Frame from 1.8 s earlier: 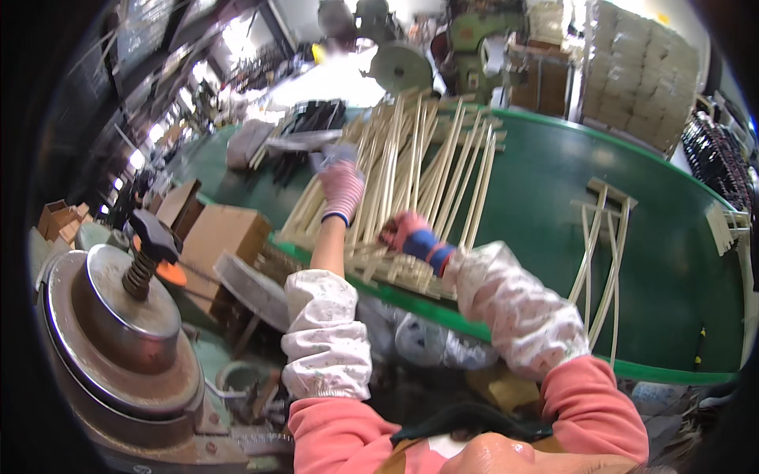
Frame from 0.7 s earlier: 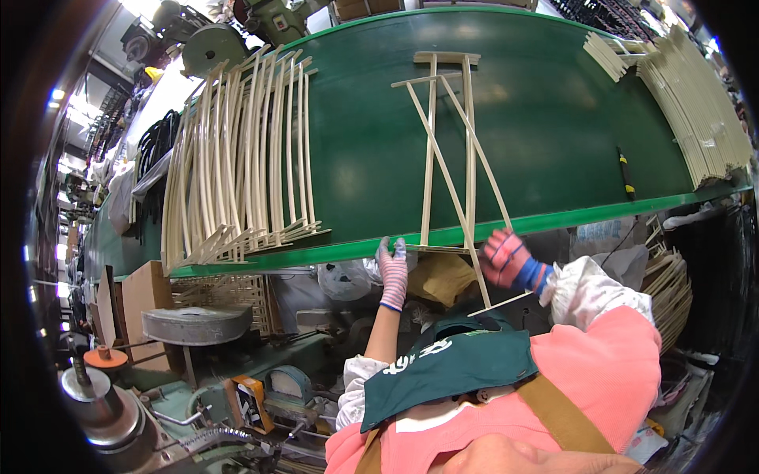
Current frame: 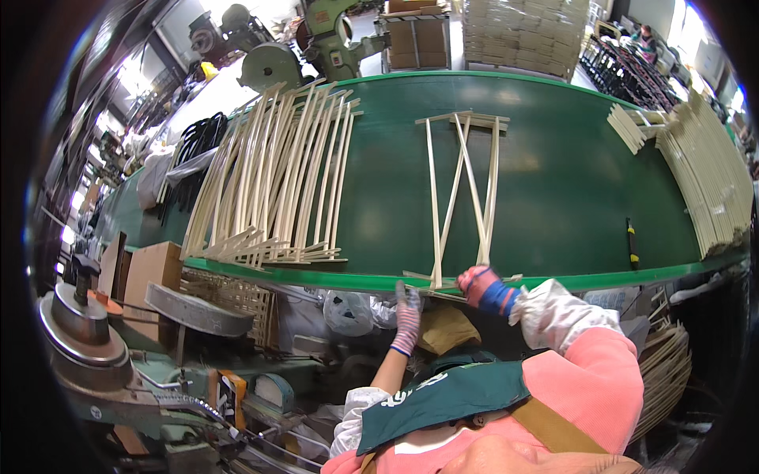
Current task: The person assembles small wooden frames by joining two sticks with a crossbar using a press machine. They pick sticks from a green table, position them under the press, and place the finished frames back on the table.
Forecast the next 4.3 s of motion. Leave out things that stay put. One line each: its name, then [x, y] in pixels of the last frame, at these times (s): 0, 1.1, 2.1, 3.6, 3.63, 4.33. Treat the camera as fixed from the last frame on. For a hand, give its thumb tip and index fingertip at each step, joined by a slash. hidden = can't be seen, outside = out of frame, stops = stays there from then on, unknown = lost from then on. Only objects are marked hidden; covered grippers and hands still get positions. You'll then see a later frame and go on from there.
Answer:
cream two-rod frame with crossbars: [460, 196] [325, 367] [296, 452] outside outside [282, 472]
cream two-rod frame with crossbars: [467, 199] [378, 345] [334, 418] [332, 339] [328, 353] [307, 426]
left hand: [415, 288]/[401, 279] [363, 387]/[302, 391] [297, 420]/[297, 416] outside outside [266, 431]/[275, 437]
right hand: [457, 285]/[460, 286] [332, 322]/[312, 287] [327, 417]/[323, 412] [288, 221]/[277, 226] [287, 253]/[275, 254] [300, 418]/[293, 434]

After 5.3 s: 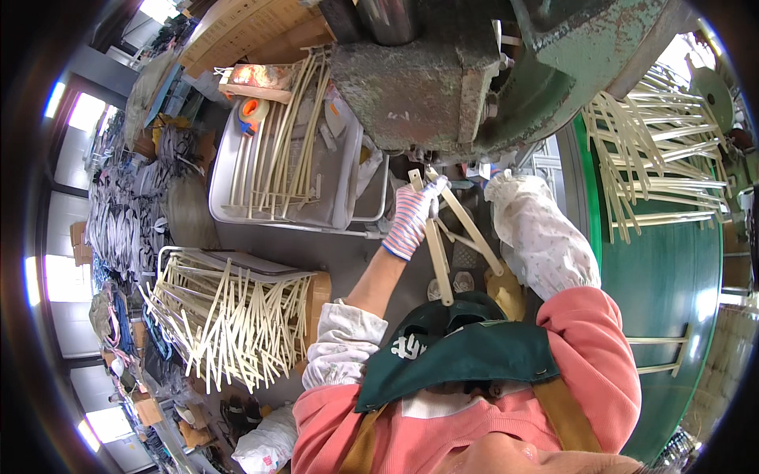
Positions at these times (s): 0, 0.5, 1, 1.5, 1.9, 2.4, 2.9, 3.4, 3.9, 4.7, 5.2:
cream two-rod frame with crossbars: [434, 241] [411, 260] [408, 249] [404, 235] [399, 235] [397, 228] [395, 213] [396, 206] [365, 226] [386, 320] [405, 357]
cream two-rod frame with crossbars: [468, 228] [470, 209] [471, 203] [467, 218] [474, 224] [467, 228] [460, 214] [462, 217] [436, 260] [398, 297] [434, 294]
left hand: [442, 180]/[441, 193] [399, 198]/[413, 190] [413, 202]/[418, 186] [433, 181]/[439, 179] [432, 181]/[437, 168] [432, 188]/[430, 167] [391, 212]/[389, 229] [388, 210]/[384, 227] [389, 222]/[368, 219] [258, 312]/[264, 310] [420, 332]/[429, 321]
right hand: [460, 167]/[460, 164] [467, 166]/[468, 166] [454, 156]/[441, 160] [456, 211]/[451, 171] [463, 205]/[445, 174] [462, 210]/[447, 174] [476, 214]/[470, 215] [474, 213]/[469, 218] [444, 251]/[438, 251] [550, 266]/[535, 261] [450, 280]/[454, 282]

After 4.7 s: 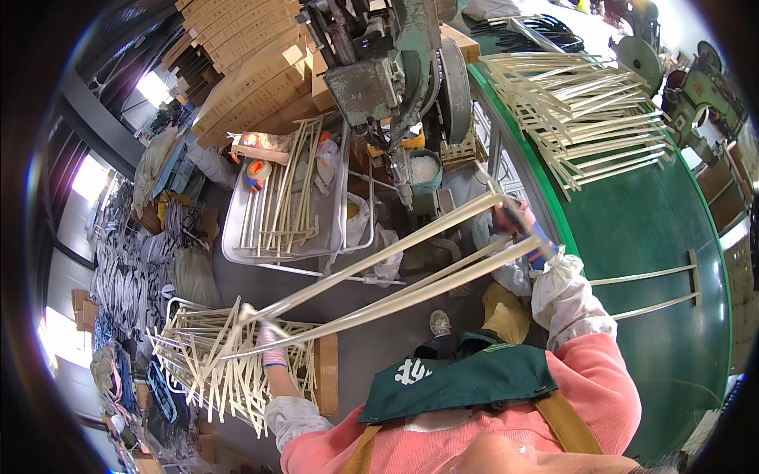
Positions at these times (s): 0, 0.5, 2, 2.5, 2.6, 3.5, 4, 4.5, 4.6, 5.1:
cream two-rod frame with crossbars: [379, 296] [395, 302] [393, 219] [395, 214] [396, 213] [384, 210] [374, 203] [372, 203] [372, 205] [383, 213]
cream two-rod frame with crossbars: [385, 267] [410, 237] [427, 204] [429, 201] [428, 197] [416, 183] [419, 186] [404, 175] [403, 175] [413, 189]
left hand: [265, 323]/[271, 323] [401, 266]/[410, 266] [395, 184]/[399, 195] [393, 182]/[397, 179] [393, 181]/[395, 173] [394, 174]/[397, 172] [390, 169]/[395, 175] [394, 171]/[399, 169] [395, 171]/[401, 169] [398, 190]/[390, 175]
right hand: [499, 204]/[488, 209] [418, 223]/[423, 230] [433, 172]/[432, 170] [424, 174]/[419, 172] [418, 175]/[411, 172] [401, 171]/[402, 184] [408, 176]/[408, 188] [399, 165]/[400, 183] [400, 167]/[400, 180] [424, 207]/[423, 191]

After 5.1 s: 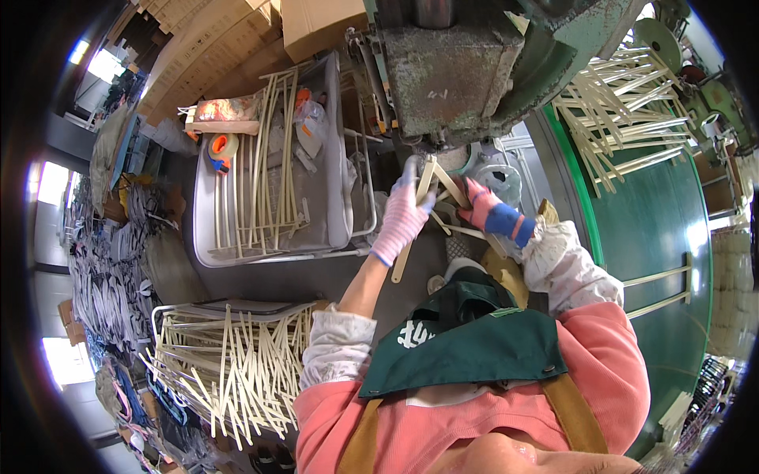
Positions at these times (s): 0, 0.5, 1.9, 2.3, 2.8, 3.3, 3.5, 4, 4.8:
cream two-rod frame with crossbars: [413, 223] [405, 217] [612, 380] [670, 431] [729, 284] [637, 45] [620, 31] [614, 56] [663, 79]
cream two-rod frame with crossbars: [463, 204] [466, 199] [614, 356] [681, 411] [735, 280] [647, 53] [627, 37] [617, 66] [665, 86]
cream two-rod frame with crossbars: [655, 292] [655, 292] [655, 292] [655, 292] [655, 292] [655, 292] [655, 292] [655, 292] [689, 301]
left hand: [432, 193]/[418, 169] [394, 216]/[400, 232] [578, 372]/[589, 336] [648, 347]/[651, 342] [714, 314]/[716, 307] [576, 52]/[572, 50] [591, 37]/[564, 28] [545, 30]/[551, 29] [655, 275]/[680, 238]
right hand: [456, 205]/[454, 184] [485, 193]/[486, 198] [617, 313]/[614, 304] [640, 465]/[692, 420] [666, 362]/[667, 324] [620, 62]/[628, 68] [590, 42]/[603, 52] [617, 226]/[629, 216] [677, 360]/[683, 367]

